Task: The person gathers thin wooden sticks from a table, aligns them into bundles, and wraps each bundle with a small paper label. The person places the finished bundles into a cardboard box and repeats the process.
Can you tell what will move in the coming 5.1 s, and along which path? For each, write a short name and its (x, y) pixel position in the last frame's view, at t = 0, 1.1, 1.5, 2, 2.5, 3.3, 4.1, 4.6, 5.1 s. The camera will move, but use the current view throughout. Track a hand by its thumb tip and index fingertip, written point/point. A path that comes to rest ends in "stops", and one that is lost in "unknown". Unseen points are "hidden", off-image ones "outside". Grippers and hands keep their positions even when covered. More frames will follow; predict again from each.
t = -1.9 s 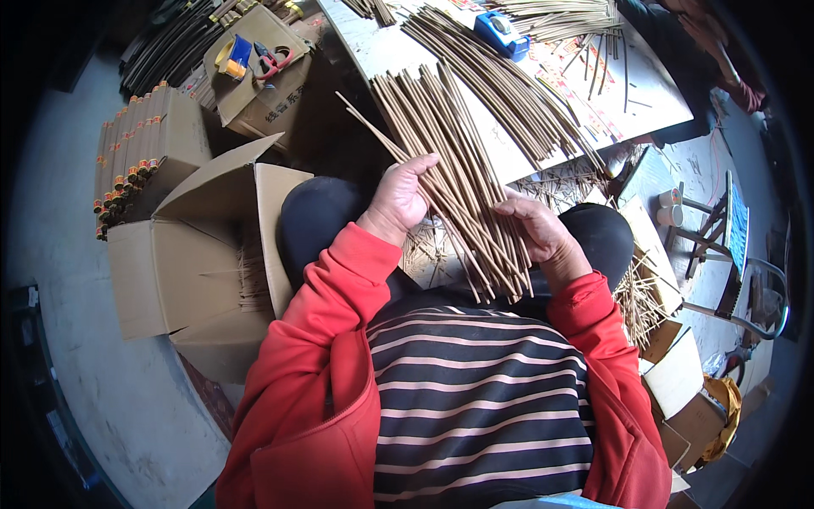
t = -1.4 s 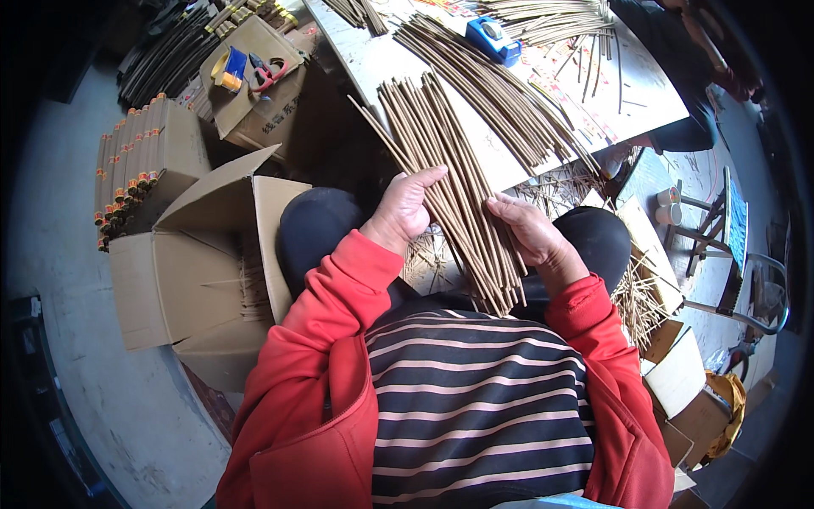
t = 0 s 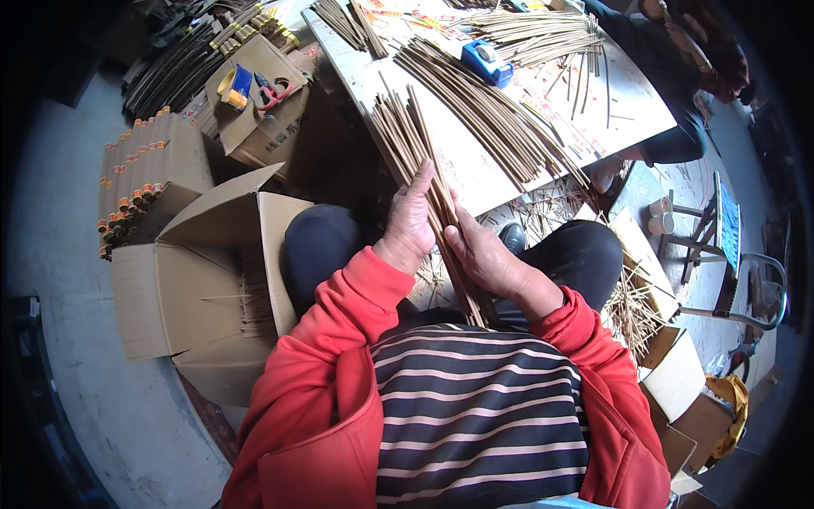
bundle of thin wooden sticks: (435, 206) (386, 19) (406, 32) (391, 95) (399, 116) (398, 43) (389, 45) stops
left hand: (425, 163)/(441, 173) (420, 21)/outside (436, 29)/(420, 8) (393, 36)/(393, 16) (374, 54)/(392, 31) (431, 41)/outside outside (383, 2)/outside (394, 0)/outside
right hand: (450, 230)/(455, 204) (384, 105)/(398, 70) (393, 111)/(404, 79) (413, 180)/(415, 178) (421, 209)/(419, 200) (409, 135)/(408, 119) (407, 57)/(388, 56) (420, 43)/(394, 51) (427, 39)/outside

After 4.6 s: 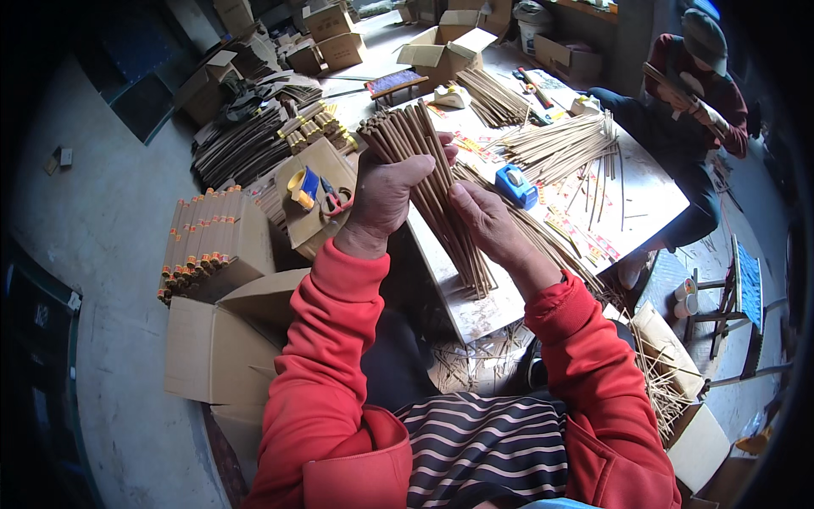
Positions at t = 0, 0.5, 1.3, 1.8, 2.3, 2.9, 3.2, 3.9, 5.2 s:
bundle of thin wooden sticks: (436, 195) (434, 199) (443, 208) (446, 209) (446, 210) (449, 196) (467, 208) (426, 227) (438, 261)
single thin wooden stick: hidden hidden hidden (491, 207) (683, 346) hidden hidden hidden hidden
left hand: (426, 160)/(439, 133) (433, 159)/(433, 131) (440, 153)/(450, 129) (445, 147)/(443, 134) (432, 147)/(424, 125) (451, 137)/(445, 115) (481, 170)/(476, 144) (391, 156)/(402, 148) (430, 220)/(432, 222)
right hand: (454, 191)/(436, 194) (458, 189)/(462, 148) (446, 169)/(451, 147) (517, 134)/(525, 112) (736, 267)/(741, 257) (630, 274)/(631, 257) (472, 271)/(494, 212) (450, 307)/(454, 295) (452, 321)/(456, 312)

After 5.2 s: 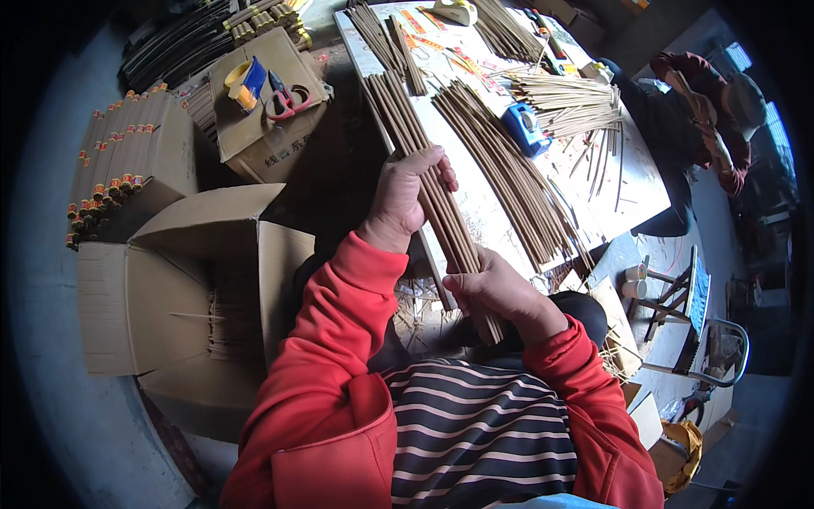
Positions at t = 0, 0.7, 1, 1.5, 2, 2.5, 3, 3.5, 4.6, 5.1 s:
bundle of thin wooden sticks: (439, 206) (432, 202) (432, 208) (429, 212) (438, 224) (439, 222) (434, 211) stops
left hand: (438, 149)/(437, 151) (428, 142)/(426, 146) (424, 142)/(423, 147) (420, 136)/(416, 144) (428, 146)/(428, 149) (432, 150)/(431, 157) (443, 156)/(440, 161) (434, 152)/(432, 159) (431, 150)/(424, 158) (431, 151)/(423, 157)

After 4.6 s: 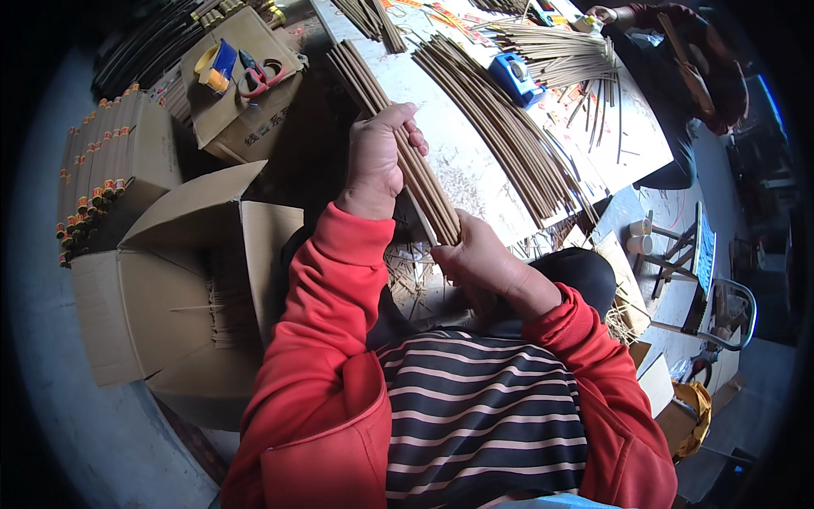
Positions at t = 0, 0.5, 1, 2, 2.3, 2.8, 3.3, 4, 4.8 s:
bundle of thin wooden sticks: (418, 174) (418, 174) (414, 173) (415, 183) (410, 169) (394, 164) (395, 164) stops
left hand: (411, 105)/(404, 114) (411, 107)/(404, 113) (402, 96)/(394, 111) (385, 89)/(377, 104) (389, 93)/(382, 102) (360, 93)/(357, 116) (364, 91)/(379, 105) (367, 93)/(383, 113) (370, 94)/(383, 113)
right hand: (433, 250)/(441, 237) (429, 248)/(440, 243) (435, 254)/(439, 235) (430, 272)/(431, 258) (443, 244)/(453, 231) (442, 252)/(457, 234) (511, 175)/(520, 179) (463, 213)/(456, 187) (461, 231)/(450, 203)

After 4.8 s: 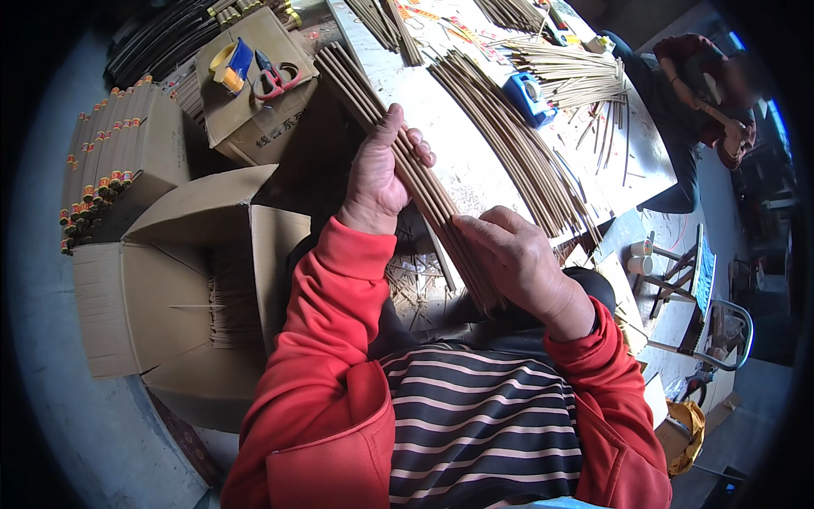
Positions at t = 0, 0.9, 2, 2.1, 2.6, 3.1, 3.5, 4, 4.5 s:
bundle of thin wooden sticks: (417, 181) (424, 175) (525, 86) (512, 98) (516, 113) (499, 160) (520, 200) (516, 222) (507, 233)
left hand: (390, 107)/(401, 127) (434, 127)/(427, 134) (588, 155)/(573, 133) (568, 151)/(555, 133) (579, 150)/(572, 136) (549, 102)/(541, 81) (570, 102)/(566, 75) (534, 68)/(526, 78) (518, 111)/(512, 115)
right hand: (471, 249)/(462, 221) (429, 250)/(439, 243) (458, 188)/(460, 167) (458, 187)/(457, 165) (465, 182)/(465, 160) (472, 269)/(478, 242) (484, 298)/(492, 280) (487, 321)/(495, 307) (484, 314)/(492, 300)

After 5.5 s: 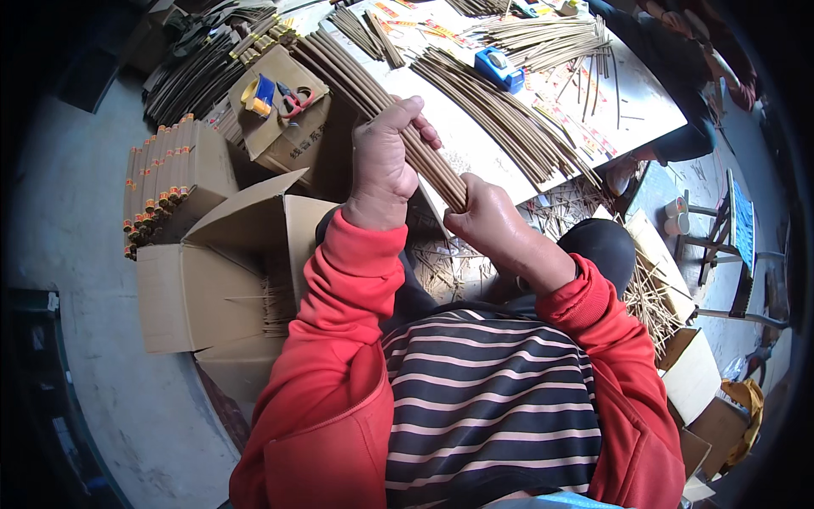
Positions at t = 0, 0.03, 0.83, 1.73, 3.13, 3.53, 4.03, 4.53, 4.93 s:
bundle of thin wooden sticks: (413, 150) (414, 149) (406, 150) (420, 64) (421, 53) (417, 66) (397, 70) (412, 100) (414, 78)
left hand: (416, 99)/(407, 103) (414, 100)/(406, 104) (405, 101)/(393, 103) (464, 77)/(457, 78) (469, 53)/(455, 42) (468, 67)/(453, 57) (427, 44)/(411, 40) (473, 109)/(463, 107) (474, 126)/(464, 126)
right hand: (452, 214)/(458, 200) (449, 217)/(456, 204) (448, 217)/(456, 204) (427, 149)/(427, 130) (429, 146)/(435, 133) (426, 147)/(434, 136) (430, 170)/(433, 159) (432, 168)/(434, 148) (428, 166)/(429, 148)

